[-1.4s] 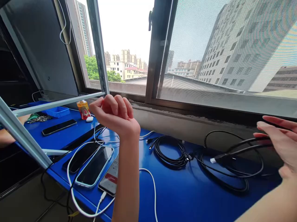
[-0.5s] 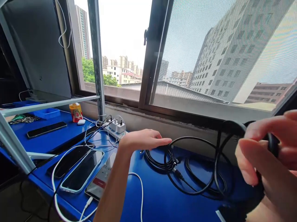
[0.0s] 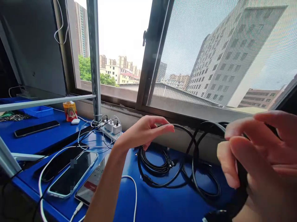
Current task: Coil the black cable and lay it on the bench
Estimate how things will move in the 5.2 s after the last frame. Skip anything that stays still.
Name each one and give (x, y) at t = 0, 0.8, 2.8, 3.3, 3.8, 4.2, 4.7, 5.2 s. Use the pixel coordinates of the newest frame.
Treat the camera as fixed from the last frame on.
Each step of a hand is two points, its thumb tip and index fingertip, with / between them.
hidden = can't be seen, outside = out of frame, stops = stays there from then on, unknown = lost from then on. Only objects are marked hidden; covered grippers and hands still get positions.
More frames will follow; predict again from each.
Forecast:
black HDMI cable: (195, 157) (186, 132) (213, 146) (210, 152) (205, 153) (185, 142) (166, 115) (170, 116)
left hand: (175, 127)/(172, 134) (171, 99)/(181, 111) unknown
right hand: (210, 128)/(225, 115) (175, 125)/(180, 114) (214, 122)/(222, 114) (210, 116)/(216, 112) (192, 119)/(196, 112) (177, 124)/(177, 111) (192, 116)/(193, 106) (194, 114)/(199, 111)

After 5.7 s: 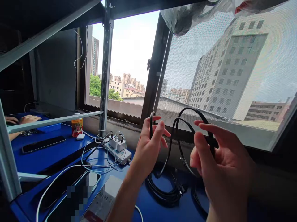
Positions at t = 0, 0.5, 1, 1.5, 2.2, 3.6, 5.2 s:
black HDMI cable: (183, 136) (162, 133) (153, 143) (159, 147) (174, 144) (193, 138) (187, 145)
left hand: (161, 119)/(162, 121) (163, 124)/(156, 119) (140, 117)/(141, 119) (151, 119)/(162, 122) (151, 119)/(147, 147) (162, 125)/(159, 144) (191, 155)/(203, 180)
right hand: (193, 130)/(193, 129) (185, 129)/(176, 128) (174, 130)/(182, 139) (156, 149)/(159, 130) (190, 134)/(194, 135) (199, 137)/(217, 130) (189, 134)/(203, 135)

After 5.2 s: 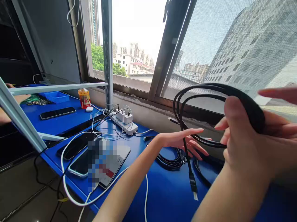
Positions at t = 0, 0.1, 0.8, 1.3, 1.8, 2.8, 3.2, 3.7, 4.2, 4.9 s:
black HDMI cable: (211, 114) (208, 115) (177, 116) (182, 119) (180, 117) (203, 123) (173, 141) (167, 150) stops
left hand: (203, 129)/(213, 153) (201, 129)/(215, 139) (162, 106)/(164, 103) (182, 105)/(174, 111) (184, 99)/(177, 108) (177, 87)/(166, 115) (159, 117)/(155, 135) (163, 138)/(159, 140) (156, 143)/(156, 136) (154, 135)/(154, 131)
right hand: (219, 99)/(242, 101) (220, 97)/(239, 100) (186, 105)/(188, 102) (201, 105)/(193, 108) (194, 108)/(191, 110) (222, 109)/(213, 134) (176, 115)/(186, 115) (183, 142)/(181, 143) (180, 145)/(185, 142) (180, 147)/(184, 144)

